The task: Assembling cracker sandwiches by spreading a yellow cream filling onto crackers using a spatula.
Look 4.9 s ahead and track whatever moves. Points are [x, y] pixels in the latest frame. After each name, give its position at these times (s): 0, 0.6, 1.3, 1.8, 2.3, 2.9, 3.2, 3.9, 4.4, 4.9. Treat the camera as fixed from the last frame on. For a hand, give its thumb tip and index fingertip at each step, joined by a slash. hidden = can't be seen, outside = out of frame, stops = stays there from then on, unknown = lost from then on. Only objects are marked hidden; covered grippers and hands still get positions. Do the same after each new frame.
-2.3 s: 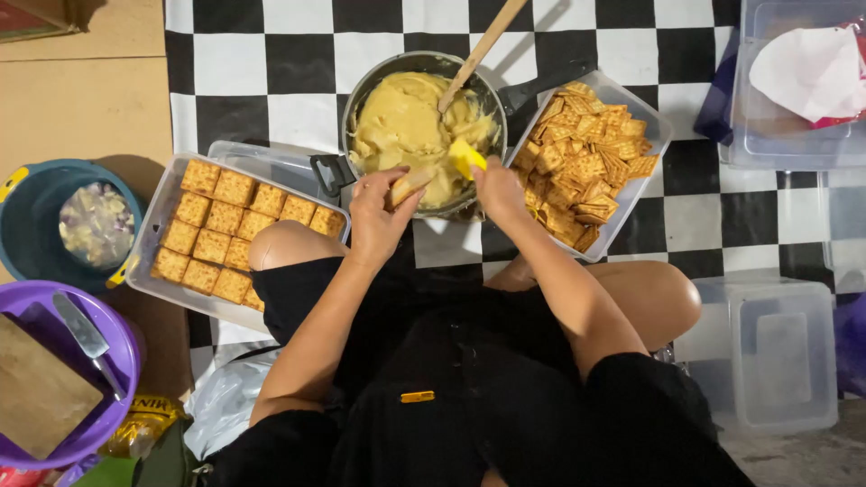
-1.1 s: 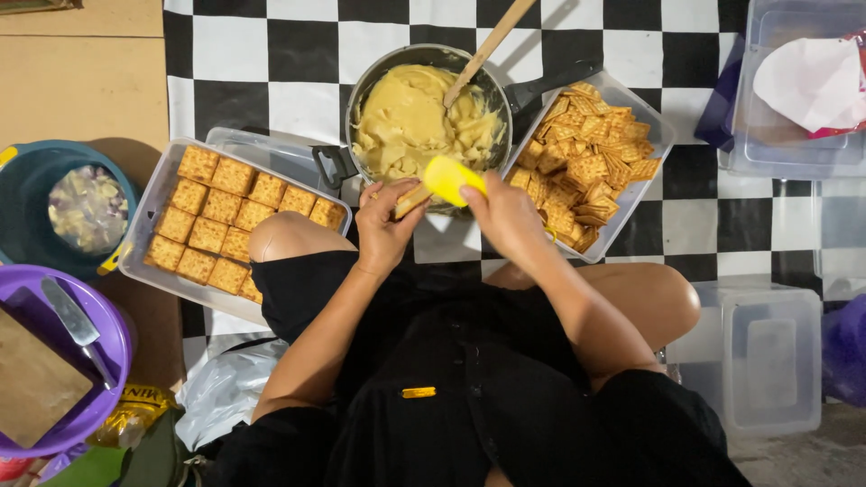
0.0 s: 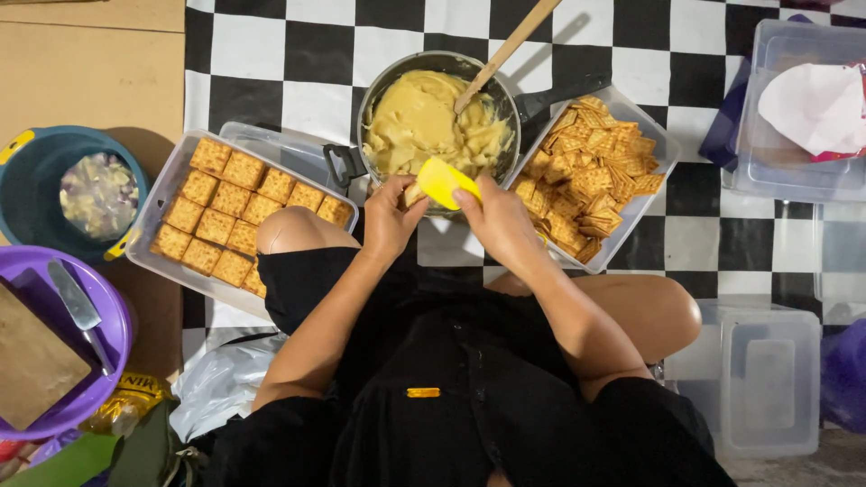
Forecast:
yellow spatula: [451, 185] [452, 189] [463, 184] [480, 169] [510, 176] [443, 190] [492, 170] [448, 186] [444, 185] [493, 165]
cream-filled cracker sandwich: [413, 195] [416, 199] [421, 196] [428, 191] [417, 180] [410, 194] [404, 179] [410, 189] [410, 188] [423, 183]
right hand: [456, 193]/[475, 201] [460, 199]/[479, 206] [466, 195]/[488, 201] [482, 176]/[499, 185] [514, 183]/[530, 188] [444, 200]/[467, 200] [494, 175]/[508, 181] [454, 197]/[474, 199] [451, 195]/[471, 200] [497, 169]/[509, 179]

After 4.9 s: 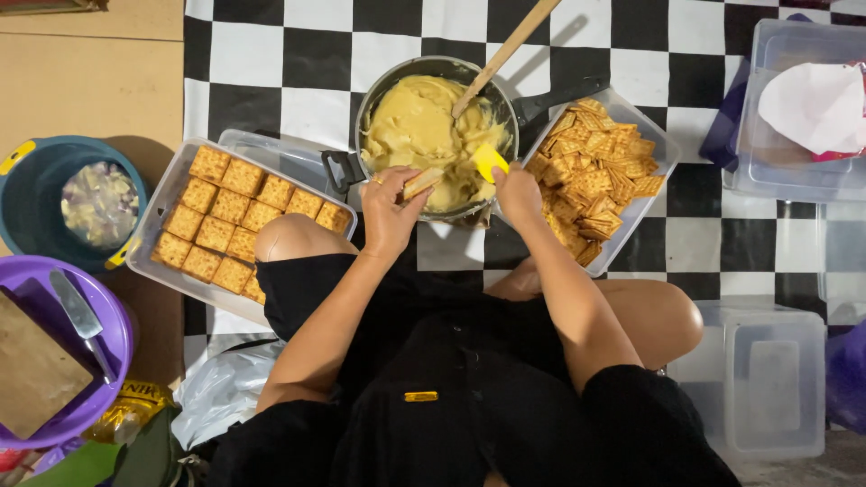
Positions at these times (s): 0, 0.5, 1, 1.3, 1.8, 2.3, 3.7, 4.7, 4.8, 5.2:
yellow spatula: [491, 164] [513, 173] [448, 181] [483, 169] [514, 176] [452, 181] [464, 178] [534, 189] [522, 170] [429, 187]
cream-filled cracker sandwich: [421, 183] [418, 184] [413, 191] [424, 186] [415, 187] [417, 189] [416, 187] [398, 187] [401, 184] [396, 189]
left hand: [430, 189]/[420, 173] [430, 189]/[420, 175] [428, 198]/[418, 180] [437, 194]/[422, 178] [434, 202]/[415, 182] [428, 197]/[418, 178] [427, 193]/[419, 179] [419, 198]/[400, 177] [414, 191]/[400, 172] [409, 193]/[403, 175]
right hand: [495, 168]/[507, 178] [512, 180]/[529, 188] [450, 189]/[471, 195] [487, 176]/[501, 185] [519, 180]/[535, 188] [456, 188]/[478, 197] [470, 184]/[491, 184] [542, 187]/[556, 194] [528, 176]/[544, 186] [438, 197]/[460, 201]

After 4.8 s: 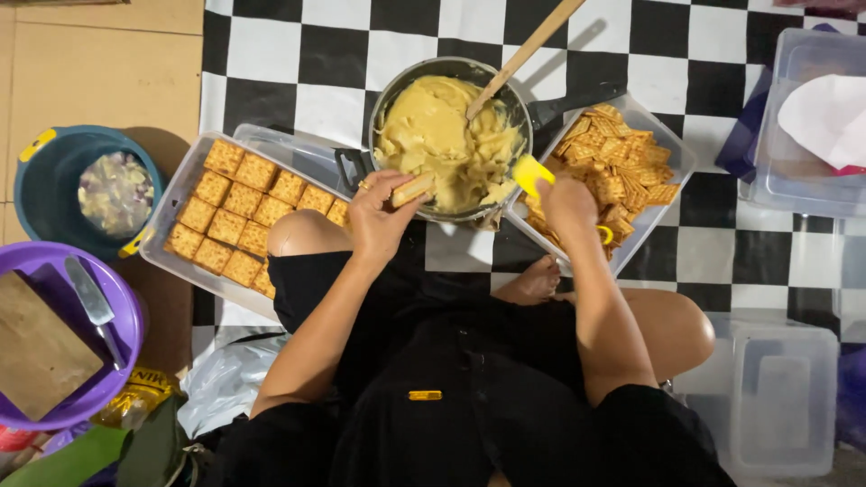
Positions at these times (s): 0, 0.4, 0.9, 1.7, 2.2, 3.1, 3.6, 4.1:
yellow spatula: [534, 177] [441, 192] [490, 167] [509, 167] [532, 190] [666, 136] [647, 136] [644, 101]
cream-filled cracker sandwich: [413, 189] [408, 195] [427, 197] [283, 206] [284, 187] [267, 173] stops
left hand: [426, 195]/[412, 176] [421, 197]/[416, 180] [435, 203]/[428, 185] [271, 207]/[271, 217] [285, 189]/[284, 198] [550, 218]/[559, 214] [552, 182]/[551, 171] [530, 196]/[552, 166]
right hand: [541, 183]/[556, 194] [449, 203]/[472, 207] [492, 176]/[507, 188] [524, 190]/[528, 186] [547, 208]/[552, 205] [674, 168]/[675, 163] [655, 168]/[658, 162] [659, 133]/[660, 128]

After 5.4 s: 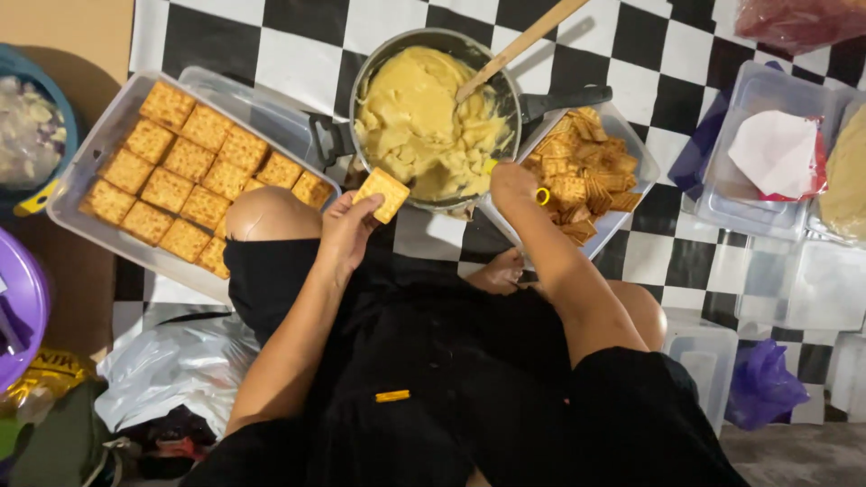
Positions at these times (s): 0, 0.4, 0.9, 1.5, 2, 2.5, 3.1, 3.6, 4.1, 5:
yellow spatula: [495, 169] [435, 198] [444, 203] [453, 224] [429, 149] [380, 50] [393, 91] [419, 132] [377, 147] [408, 140]
square cracker: [382, 195] [367, 188] [413, 191] [414, 199] [305, 159] [296, 173] [300, 176] [304, 174] [307, 177] [327, 168]
left hand: [379, 197]/[372, 198] [362, 188]/[363, 184] [387, 189]/[399, 183] [384, 191]/[398, 187] [273, 164]/[284, 153] [264, 178]/[279, 170] [268, 179]/[283, 176] [271, 178]/[284, 174] [276, 181]/[291, 175] [298, 171]/[310, 161]
right hand: [502, 167]/[507, 172] [438, 191]/[437, 201] [454, 208]/[452, 207] [476, 223]/[473, 207] [447, 159]/[454, 154] [352, 89]/[357, 97] [376, 149]/[386, 146] [406, 136]/[409, 137] [400, 151]/[395, 153] [419, 151]/[411, 154]

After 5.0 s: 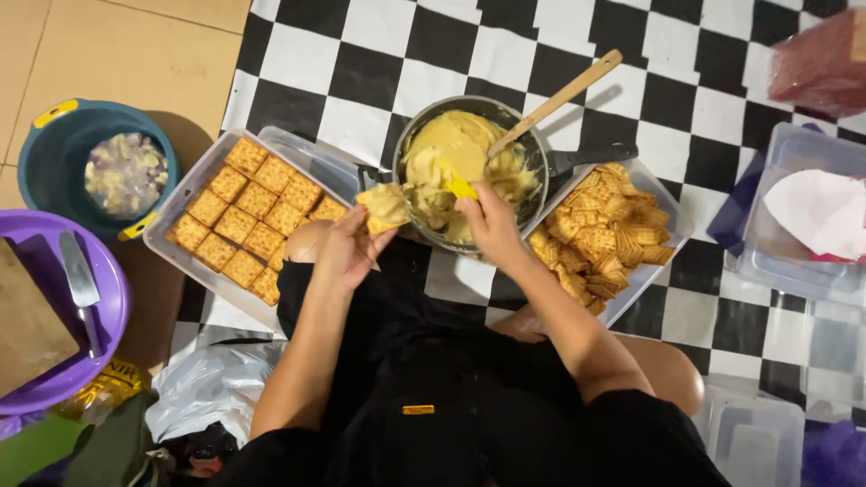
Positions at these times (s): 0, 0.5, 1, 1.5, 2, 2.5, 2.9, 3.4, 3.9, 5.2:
yellow spatula: [457, 184] [487, 296] [503, 261] [440, 199] [424, 188] [441, 212] [474, 255] [489, 237] [521, 230] [521, 230]
square cracker: [383, 208] [427, 222] [429, 231] [372, 209] [366, 205] [403, 211] [414, 219] [406, 210] [428, 223] [472, 220]
left hand: [359, 210]/[369, 202] [407, 217]/[421, 207] [400, 228]/[418, 215] [344, 215]/[358, 200] [338, 213]/[351, 199] [377, 214]/[391, 201] [386, 217]/[404, 203] [379, 209]/[392, 198] [401, 212]/[410, 216] [423, 193]/[458, 206]
right hand: [465, 196]/[457, 199] [485, 241]/[475, 227] [522, 238]/[519, 227] [459, 218]/[458, 213] [434, 201]/[435, 211] [457, 221]/[451, 206] [477, 235]/[466, 219] [476, 245]/[477, 226] [567, 237]/[564, 231] [577, 196]/[581, 194]

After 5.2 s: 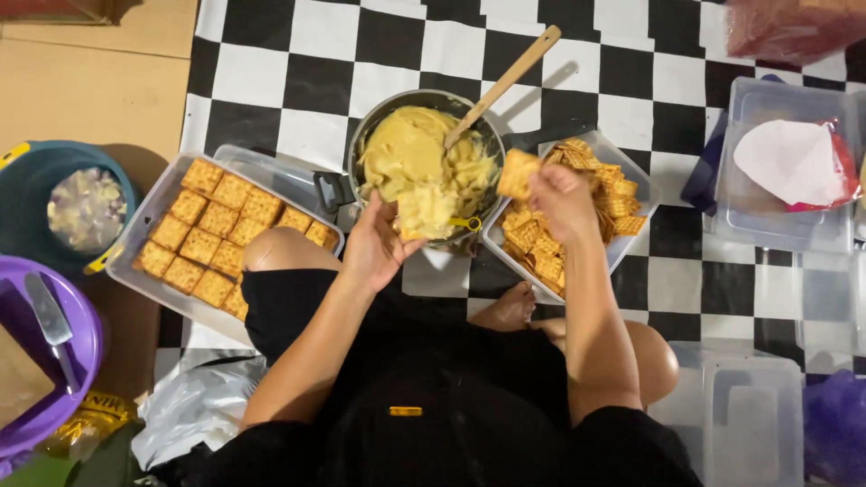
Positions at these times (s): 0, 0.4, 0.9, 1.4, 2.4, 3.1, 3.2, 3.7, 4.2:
yellow spatula: [457, 222] [457, 222] [457, 222] [457, 222] hidden [423, 224] [420, 222] [455, 197] [420, 217]
square cracker: [424, 214] [412, 228] [416, 231] [412, 248] [416, 232] [383, 214] [381, 214] [398, 207] [391, 218]
square cracker: [520, 174] [442, 228] [428, 219] [418, 240] [415, 227] [384, 210] [382, 210] [402, 209] [395, 221]
left hand: [368, 193]/[409, 202] [377, 204]/[408, 207] [427, 236]/[412, 211] [414, 254]/[401, 226] [415, 227]/[404, 217] [400, 208]/[385, 205] [396, 206]/[382, 203] [410, 221]/[394, 199] [404, 228]/[398, 205]
right hand: [532, 178]/[536, 174] [449, 228]/[467, 203] [439, 244]/[451, 211] [417, 265]/[431, 228] [419, 239]/[431, 215] [430, 214]/[428, 210] [429, 230]/[436, 226] [464, 214]/[469, 219] [431, 230]/[447, 233]

